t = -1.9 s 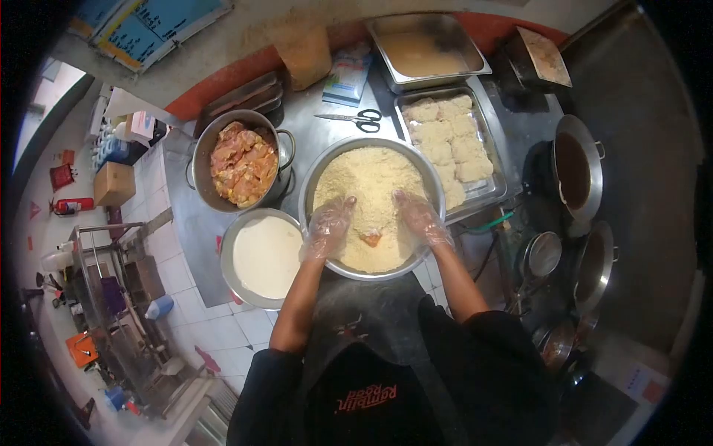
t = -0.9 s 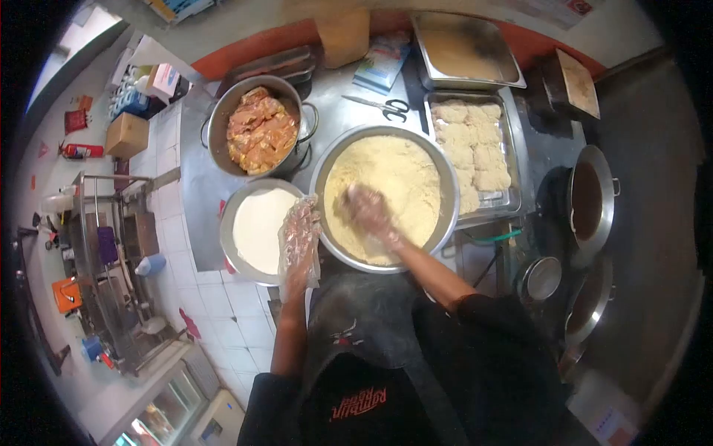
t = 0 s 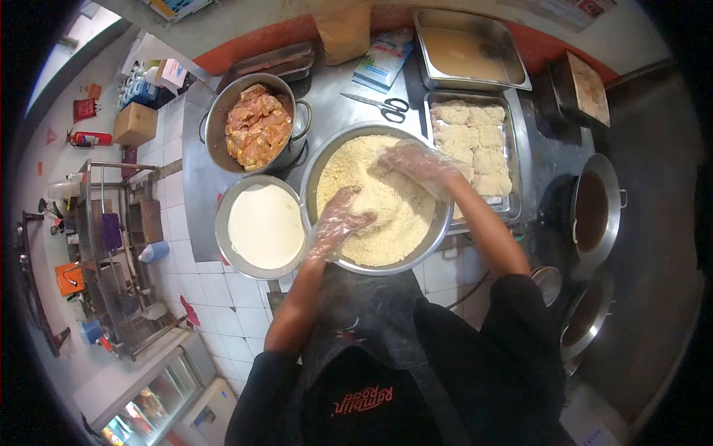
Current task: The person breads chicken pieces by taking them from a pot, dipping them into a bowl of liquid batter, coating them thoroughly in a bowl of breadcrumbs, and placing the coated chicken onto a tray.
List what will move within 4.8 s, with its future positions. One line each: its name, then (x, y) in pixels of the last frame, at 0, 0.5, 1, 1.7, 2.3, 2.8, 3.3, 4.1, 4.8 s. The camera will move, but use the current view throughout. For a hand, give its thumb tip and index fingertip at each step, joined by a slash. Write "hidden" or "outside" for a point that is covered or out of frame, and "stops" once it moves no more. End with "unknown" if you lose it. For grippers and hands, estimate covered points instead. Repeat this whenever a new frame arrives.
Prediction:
chicken piece: (370, 205) (372, 194) (378, 203) (381, 197) (384, 192) (384, 194) (391, 199) (494, 202) (489, 202)
left hand: (378, 218)/(359, 189) (389, 206)/(360, 179) (371, 229)/(368, 206) (345, 208)/(337, 198) (397, 199)/(379, 175) (387, 211)/(378, 174) (354, 211)/(350, 201) (332, 214)/(334, 205) (347, 231)/(343, 212)
right hand: (386, 164)/(381, 158) (428, 165)/(422, 153) (391, 214)/(400, 224) (358, 162)/(353, 156) (463, 167)/(439, 156) (445, 186)/(418, 176) (404, 191)/(397, 176) (497, 204)/(496, 192) (399, 220)/(396, 214)

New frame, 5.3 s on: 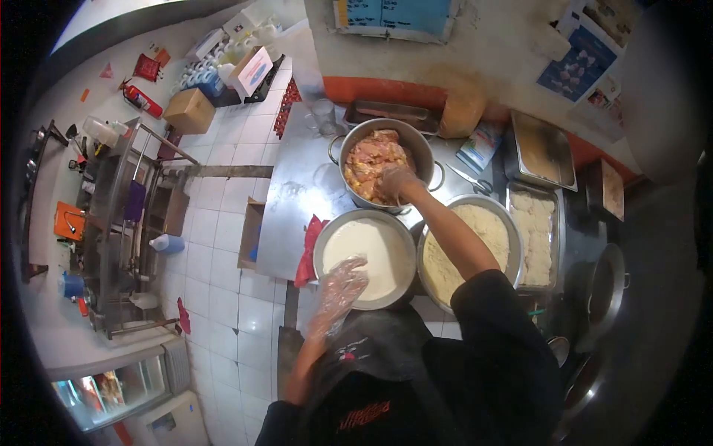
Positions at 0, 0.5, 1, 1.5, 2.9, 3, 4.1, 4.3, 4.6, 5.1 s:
chicken piece: (387, 186) (409, 174) (378, 224) (367, 264) (361, 254) (359, 253) (367, 262) (365, 256) stops
left hand: (367, 280)/(363, 263) (328, 258)/(330, 243) (353, 228)/(366, 215) (347, 245)/(356, 247) (340, 241)/(341, 223) (340, 241)/(341, 223) (329, 251)/(330, 237) (323, 251)/(324, 238) stops
right hand: (390, 187)/(391, 182) (406, 170)/(409, 161) (384, 210)/(387, 198) (382, 262)/(384, 250) (378, 253)/(381, 250) (380, 251)/(382, 249) (364, 259)/(368, 260) (363, 256)/(367, 255) (364, 252)/(370, 250) (365, 250)/(368, 254)

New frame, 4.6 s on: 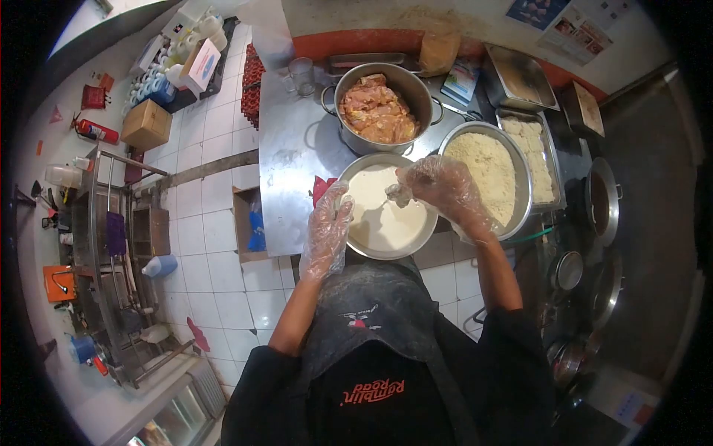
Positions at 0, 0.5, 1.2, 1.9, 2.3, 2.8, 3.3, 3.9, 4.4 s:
chicken piece: (399, 194) (399, 195) (401, 194) (408, 192) (506, 153) (502, 185) (502, 185) (502, 185) hidden
left hand: (349, 202)/(344, 189) (347, 206)/(343, 193) (356, 210)/(349, 195) (356, 214)/(350, 200) (380, 213)/(373, 200) (471, 195)/(466, 181) (478, 155)/(461, 149) (464, 171)/(461, 167) (465, 165)/(458, 157)
right hand: (408, 183)/(411, 181) (408, 181)/(410, 186) (410, 195)/(409, 189) (423, 186)/(422, 177) (524, 164)/(525, 150) (537, 200)/(535, 198) (519, 180)/(511, 186) (514, 184)/(507, 191) (474, 148)/(474, 137)

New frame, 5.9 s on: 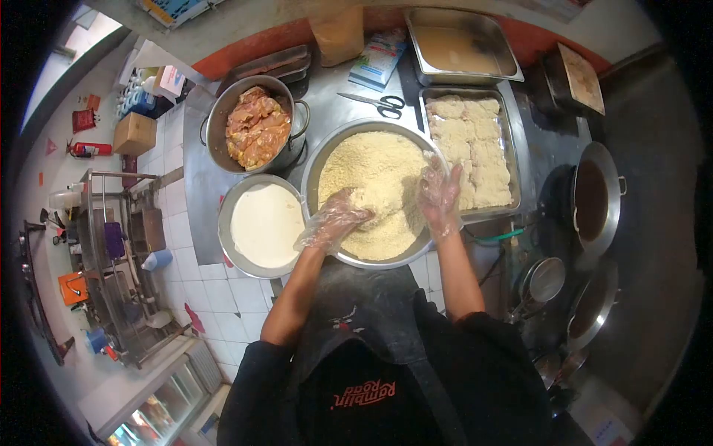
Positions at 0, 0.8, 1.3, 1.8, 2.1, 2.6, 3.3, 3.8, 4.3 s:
chicken piece: (372, 201) (376, 196) (385, 203) hidden hidden hidden (376, 186) (365, 189) (366, 198)
left hand: (373, 214)/(351, 193) (386, 201)/(368, 176) (369, 241)/(356, 224) (351, 215)/(339, 203) (333, 213)/(320, 194) (344, 209)/(329, 190) (392, 202)/(373, 178) (375, 200)/(367, 170) (341, 200)/(334, 183)
right hand: (461, 164)/(433, 158) (474, 175)/(445, 167) (392, 228)/(399, 222) (393, 195)/(400, 188) (355, 174)/(352, 160) (409, 161)/(385, 161) (493, 188)/(469, 178) (413, 199)/(368, 198) (409, 177)/(381, 167)

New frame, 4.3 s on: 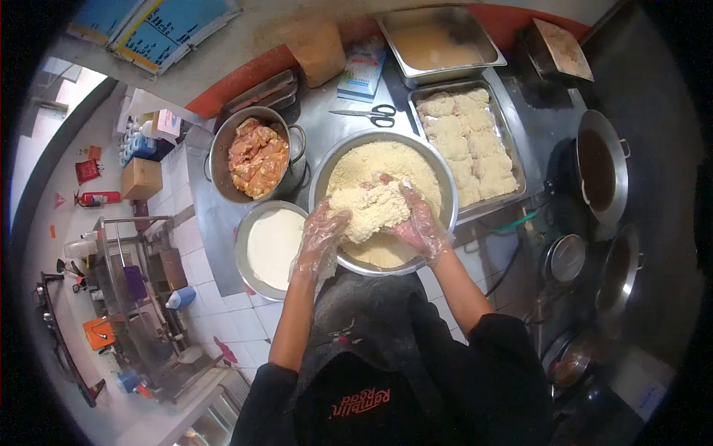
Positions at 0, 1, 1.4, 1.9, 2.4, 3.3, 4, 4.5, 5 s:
chicken piece: (371, 209) (376, 209) (397, 187) (478, 117) (443, 99) (480, 108) (464, 109) stops
left hand: (347, 214)/(338, 200) (366, 209)/(356, 191) (372, 208)/(364, 189) (369, 215)/(361, 194) (355, 227)/(345, 209) (373, 228)/(361, 212) (334, 257)/(339, 233) (227, 292)/(220, 271) (231, 292)/(228, 274)
right hand: (406, 181)/(379, 176) (399, 193)/(394, 194) (403, 172)/(397, 163) (484, 87)/(476, 88) (455, 81)/(447, 81) (484, 95)/(487, 93) (254, 162)/(257, 159) (269, 178)/(265, 168) (226, 192)/(232, 177)

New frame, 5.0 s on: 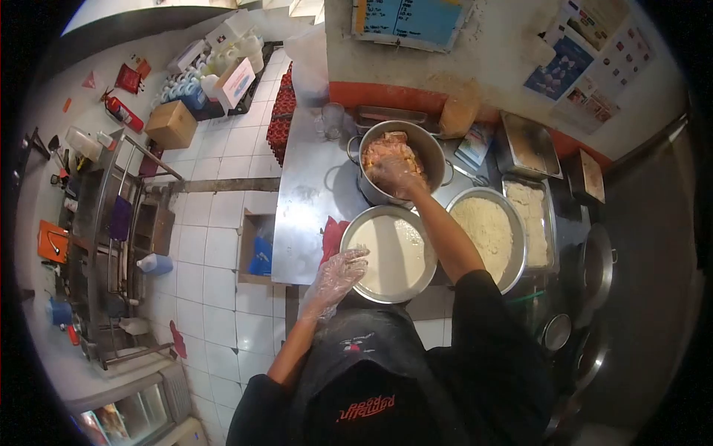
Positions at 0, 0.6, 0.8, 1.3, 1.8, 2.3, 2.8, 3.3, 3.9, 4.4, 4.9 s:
chicken piece: hidden (387, 153) (414, 152) (408, 217) (393, 245) (387, 253) (399, 248) (398, 248) (396, 258) (394, 247) (399, 234)
left hand: (363, 271)/(362, 252) (372, 257)/(369, 239) (378, 241)/(376, 226) (397, 223)/(395, 211) (385, 248)/(383, 237) (377, 252)/(374, 246) (383, 244)/(380, 237) (386, 241)/(379, 237) (383, 248)/(379, 244) (376, 245)/(376, 238) (371, 243)/(375, 236)
right hand: (377, 178)/(380, 169) (393, 167)/(397, 160) (412, 156)/(413, 150) (422, 213)/(418, 206) (410, 236)/(403, 235) (404, 246)/(404, 241) (421, 246)/(422, 240) (425, 238)/(422, 236) (416, 249)/(415, 247) (411, 243)/(409, 248) (414, 234)/(414, 230)

